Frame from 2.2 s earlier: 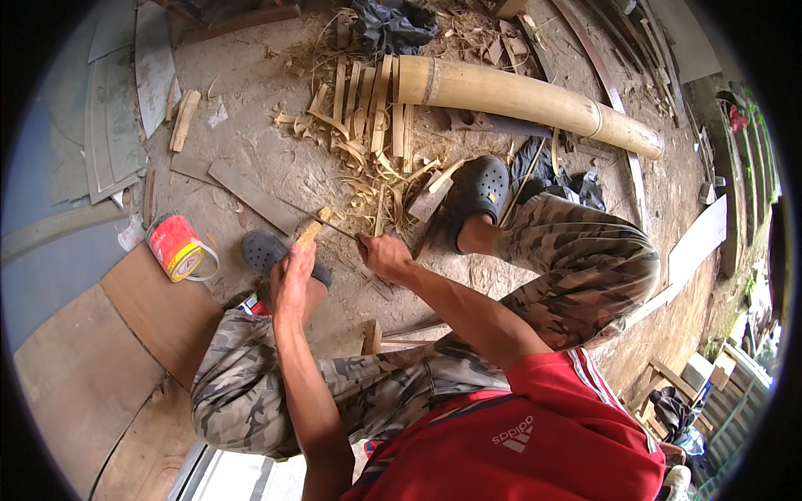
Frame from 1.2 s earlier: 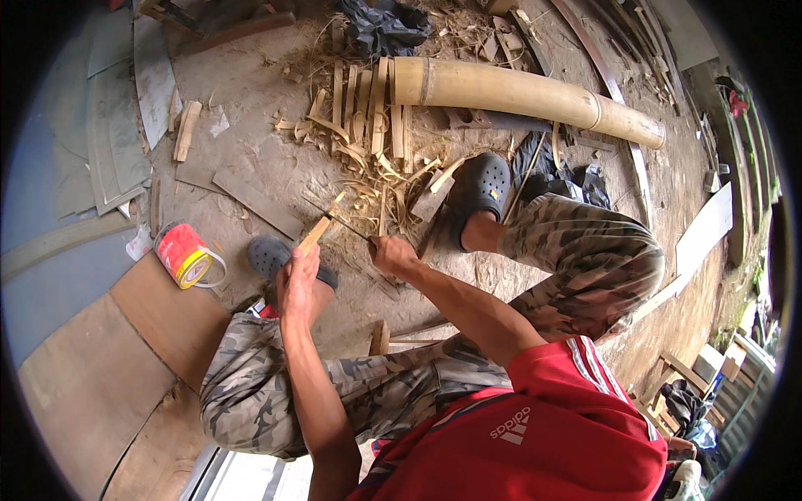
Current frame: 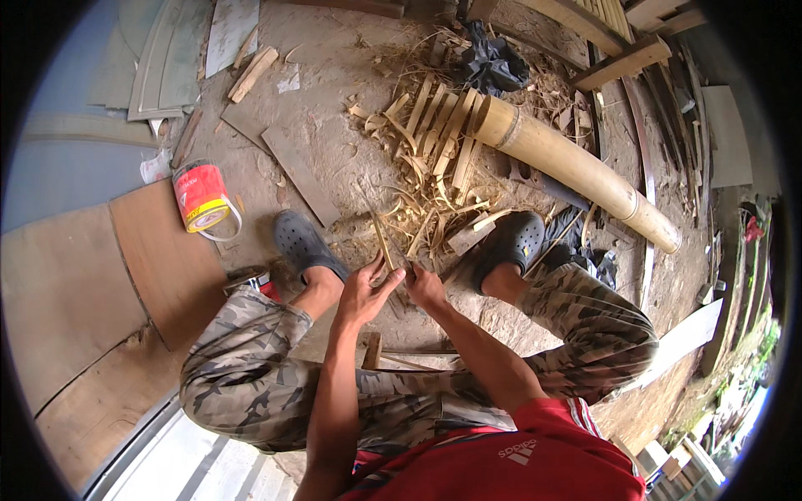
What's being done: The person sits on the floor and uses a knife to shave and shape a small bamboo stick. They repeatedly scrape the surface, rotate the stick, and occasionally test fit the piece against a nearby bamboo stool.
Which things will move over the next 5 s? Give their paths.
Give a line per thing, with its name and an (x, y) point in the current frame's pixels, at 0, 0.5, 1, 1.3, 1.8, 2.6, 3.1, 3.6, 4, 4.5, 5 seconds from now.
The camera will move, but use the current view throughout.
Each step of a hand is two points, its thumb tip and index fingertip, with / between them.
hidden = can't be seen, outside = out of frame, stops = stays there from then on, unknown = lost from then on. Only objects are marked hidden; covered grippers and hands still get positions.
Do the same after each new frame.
small bamboo stick: (382, 244) (353, 228) (340, 215) (359, 239) (373, 240) (377, 241) (374, 237) (366, 238) stops
long-bladed knife: (391, 238) (402, 240) (413, 240) (375, 237) (385, 219) (397, 214) (392, 227) (383, 229) (377, 232) (387, 244) (367, 243)
left hand: (400, 271)/(389, 253) (334, 231)/(347, 234) (301, 205)/(325, 215) (346, 255)/(351, 251) (381, 262)/(380, 248) (395, 263)/(387, 247) (386, 258)/(379, 241) (368, 248)/(367, 253) (363, 249)/(364, 247) (370, 252)/(367, 261) (357, 252)/(356, 249)
right hand: (406, 271)/(409, 268) (410, 263)/(415, 269) (416, 261)/(417, 263) (392, 263)/(397, 262) (397, 258)/(401, 262) (403, 258)/(403, 254) (403, 262)/(409, 262) (392, 257)/(397, 260) (392, 258)/(398, 262) stops

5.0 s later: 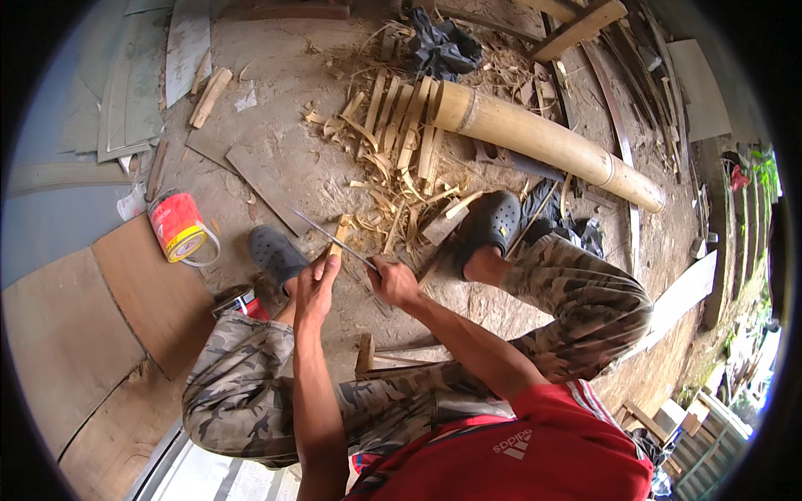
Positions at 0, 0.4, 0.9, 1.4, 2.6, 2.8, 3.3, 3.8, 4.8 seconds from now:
small bamboo stick: (340, 238) (336, 243) (350, 243) (350, 244) (349, 238) (332, 237) (341, 240) (331, 236) (320, 240)
long-bladed knife: (343, 245) (360, 239) (365, 240) (366, 228) (369, 237) (365, 230) (355, 234) (345, 226) (313, 258)
left hand: (331, 256)/(332, 253) (325, 259)/(333, 258) (350, 261)/(349, 257) (365, 265)/(356, 247) (349, 259)/(346, 247) (317, 253)/(327, 248) (342, 254)/(340, 246) (315, 247)/(329, 246) (288, 259)/(310, 255)
right hand: (371, 263)/(377, 264) (375, 265)/(379, 267) (378, 264)/(384, 268) (378, 261)/(383, 263) (382, 263)/(393, 275) (374, 259)/(385, 271) (366, 259)/(379, 271) (359, 255)/(371, 265) (354, 279)/(362, 280)

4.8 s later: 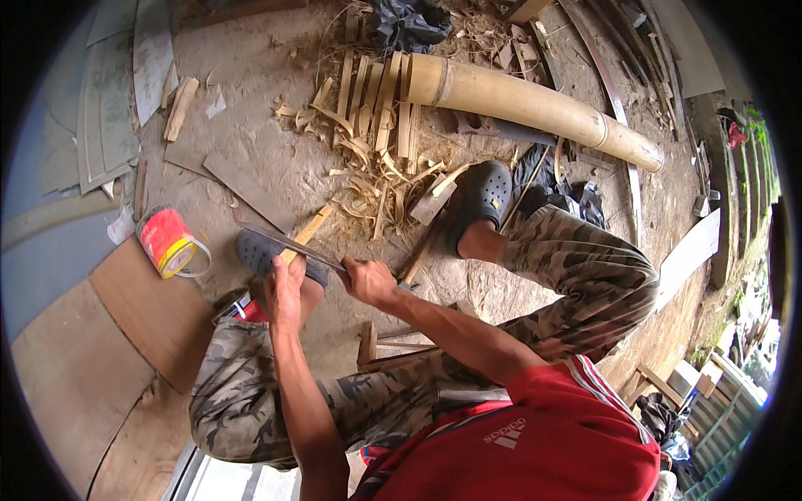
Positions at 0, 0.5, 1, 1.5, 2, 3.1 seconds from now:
small bamboo stick: (306, 233) (304, 236) (310, 229) (331, 234) (338, 231) (312, 230)
long-bladed knife: (303, 250) (342, 228) (325, 242) (352, 227) (358, 227) (352, 221)
left hand: (275, 257)/(298, 249) (278, 252)/(304, 244) (287, 248)/(307, 244) (334, 249)/(338, 247) (350, 249)/(346, 237) (280, 249)/(305, 242)
right hand: (347, 266)/(356, 267) (365, 253)/(369, 257) (350, 258)/(363, 265) (365, 254)/(376, 260) (367, 251)/(376, 256) (366, 252)/(382, 254)

